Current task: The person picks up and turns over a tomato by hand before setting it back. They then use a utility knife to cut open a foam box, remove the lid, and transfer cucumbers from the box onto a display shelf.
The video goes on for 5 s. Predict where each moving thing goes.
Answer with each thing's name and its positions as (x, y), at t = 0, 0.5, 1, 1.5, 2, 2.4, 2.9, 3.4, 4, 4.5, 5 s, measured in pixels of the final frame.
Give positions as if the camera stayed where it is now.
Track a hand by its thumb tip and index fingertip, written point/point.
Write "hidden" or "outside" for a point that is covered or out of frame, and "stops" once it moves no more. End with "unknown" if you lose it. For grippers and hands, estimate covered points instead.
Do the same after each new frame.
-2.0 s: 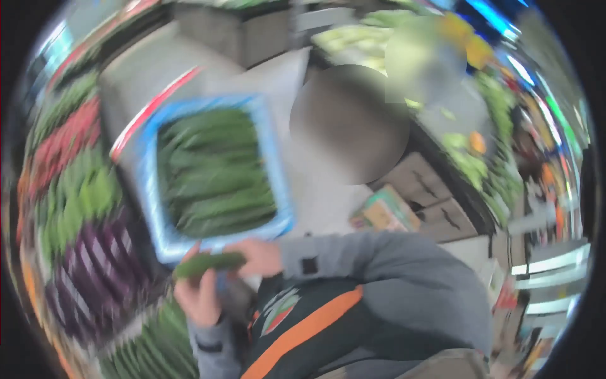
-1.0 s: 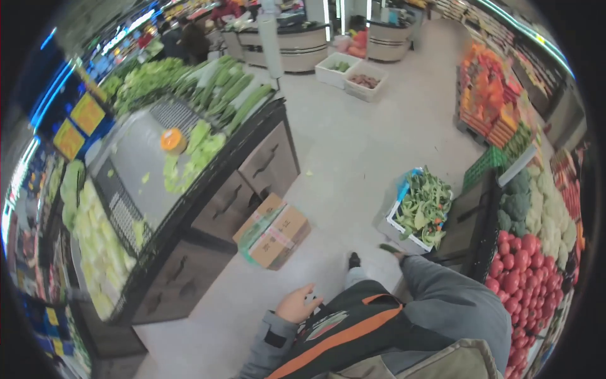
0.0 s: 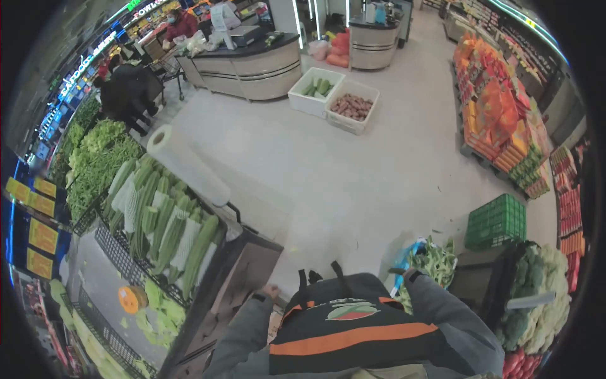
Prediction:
dark green cucumber: (399, 272) (366, 161) hidden hidden hidden hidden hidden hidden hidden hidden hidden
left hand: (281, 289)/(276, 287) (279, 212)/(275, 217) (289, 200)/(286, 209) (333, 311)/(332, 314) (374, 353)/(370, 351) outside outside outside unknown
right hand: (400, 268)/(408, 269) (369, 168)/(373, 165) (327, 91)/(329, 96) (318, 211)/(321, 212) (306, 329)/(308, 323) (289, 363)/(288, 361) outside unknown

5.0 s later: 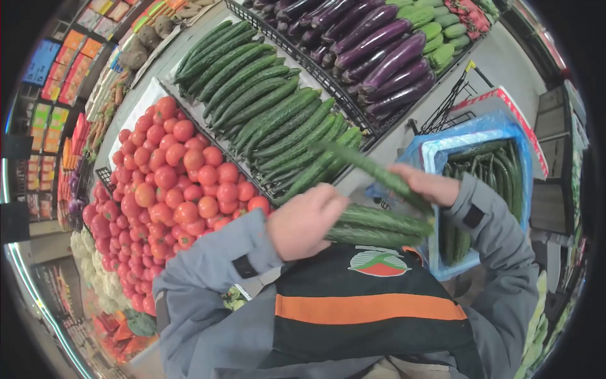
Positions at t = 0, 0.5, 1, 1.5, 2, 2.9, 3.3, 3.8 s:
long cucumber with yellow blossom tip: (376, 171) (396, 168) (366, 162) (363, 162) stops
pair of green cucumbers: (369, 226) (317, 150) (318, 146) (314, 145) (315, 147) (310, 152) (310, 149) (313, 147)
left hand: (327, 236)/(346, 201) (295, 166)/(283, 137) (304, 161)/(294, 138) (295, 159)/(292, 142) (297, 160)/(291, 141) (287, 167)/(283, 153) (289, 161)/(286, 151) (294, 159)/(288, 147)
right hand: (406, 181)/(381, 169) (364, 182)/(366, 174) (336, 182)/(344, 179) (332, 186)/(340, 180) stops

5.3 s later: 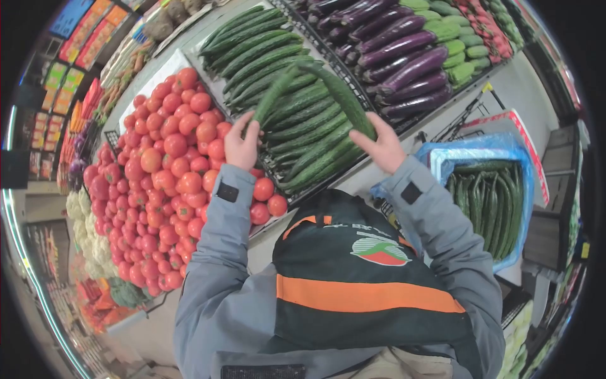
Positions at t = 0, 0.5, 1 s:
long cucumber with yellow blossom tip: (347, 99) (314, 144) (310, 144)
slender cucumber with hooked end: (272, 98) (189, 128) (198, 131)
left hand: (255, 122)/(255, 114) (187, 146)/(186, 139) (196, 149)/(195, 143)
right hand: (350, 131)/(365, 112) (326, 145)/(321, 130) (318, 139)/(315, 128)

